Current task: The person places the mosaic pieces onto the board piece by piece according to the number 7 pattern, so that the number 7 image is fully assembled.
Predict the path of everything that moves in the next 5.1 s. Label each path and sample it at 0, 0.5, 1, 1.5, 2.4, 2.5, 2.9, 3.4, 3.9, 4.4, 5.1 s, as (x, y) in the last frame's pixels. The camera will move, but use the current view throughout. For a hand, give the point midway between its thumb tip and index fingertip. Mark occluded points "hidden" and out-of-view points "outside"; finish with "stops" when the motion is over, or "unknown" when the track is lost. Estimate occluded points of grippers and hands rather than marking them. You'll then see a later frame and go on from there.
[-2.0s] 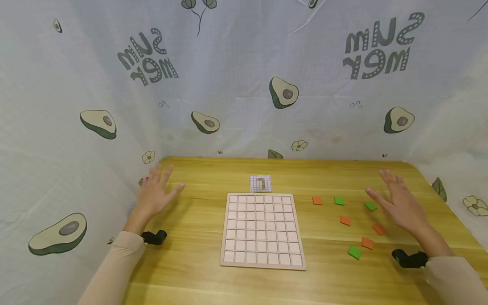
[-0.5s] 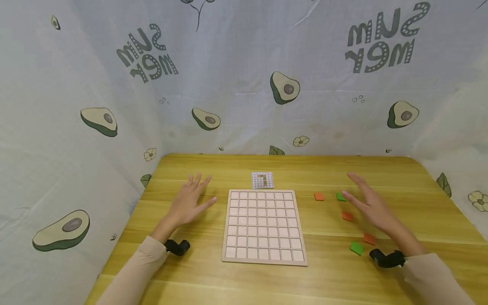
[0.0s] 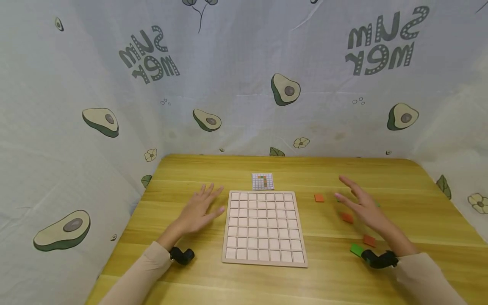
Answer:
orange square mosaic tile: (319, 198) (319, 198) (319, 198) (319, 198) (319, 198) (319, 198) (319, 198) (318, 198) (317, 198) (317, 194) (302, 189)
left hand: (231, 199) (238, 207) (239, 211) (239, 213) unknown
right hand: (349, 186) (343, 188) (337, 190) (334, 193) (332, 197) (332, 197) (332, 198) (331, 200) (330, 201) (329, 197) (314, 191)

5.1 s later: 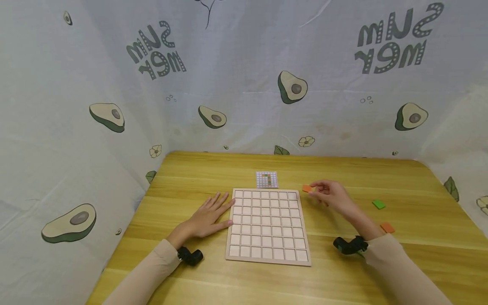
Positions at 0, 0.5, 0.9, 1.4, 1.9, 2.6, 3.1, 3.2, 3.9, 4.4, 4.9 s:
orange square mosaic tile: (307, 188) (288, 186) (274, 188) (265, 193) (258, 197) (256, 200) stops
right hand: (320, 190) (301, 188) (286, 190) (276, 196) (270, 199) (268, 202) (268, 202) (268, 202) (267, 203) (267, 203) (275, 191)

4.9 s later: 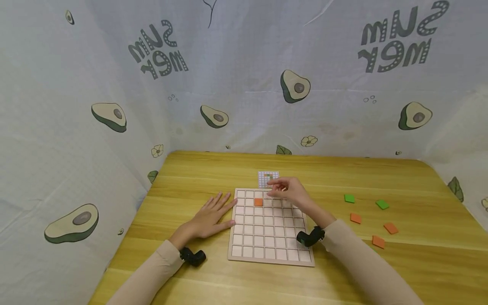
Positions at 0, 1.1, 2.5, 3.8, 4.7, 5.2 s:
right hand: (278, 190) (323, 182) (363, 190) (363, 201) (362, 201) (363, 197)

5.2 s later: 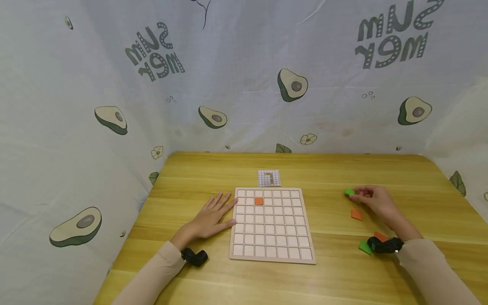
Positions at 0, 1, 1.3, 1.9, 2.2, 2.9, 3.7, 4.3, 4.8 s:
green square mosaic tile: (349, 192) (338, 182) (334, 181) (321, 181) (315, 179) (299, 183) (278, 191) (271, 196) (269, 197)
right hand: (362, 194) (351, 184) (347, 184) (334, 182) (327, 181) (311, 185) (290, 194) (283, 198) (280, 199)

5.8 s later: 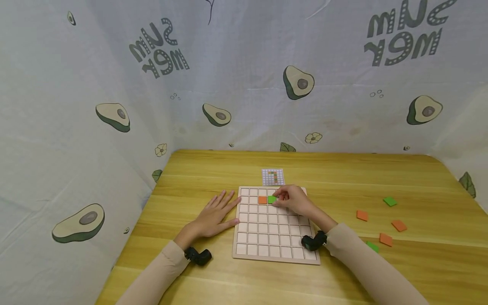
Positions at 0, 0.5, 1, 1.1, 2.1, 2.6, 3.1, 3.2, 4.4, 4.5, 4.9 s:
right hand: (283, 202) (283, 202) (285, 198) (288, 195) (335, 194) (358, 202) (374, 210) (375, 211) (378, 220) stops

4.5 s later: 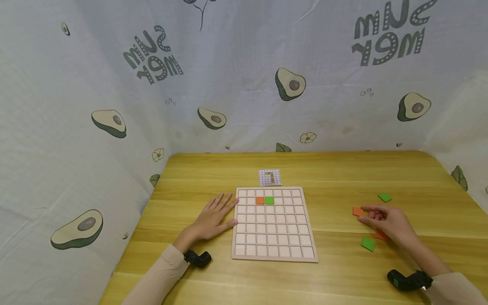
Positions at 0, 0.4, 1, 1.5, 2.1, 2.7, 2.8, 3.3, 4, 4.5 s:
orange square mosaic tile: (358, 212) (357, 213) (357, 212) (357, 210) (351, 205) (336, 201) (333, 200) (315, 199) (296, 197) (283, 197)
right hand: (373, 216) (372, 217) (371, 216) (371, 213) (365, 208) (350, 203) (346, 202) (327, 200) (308, 199) (295, 199)

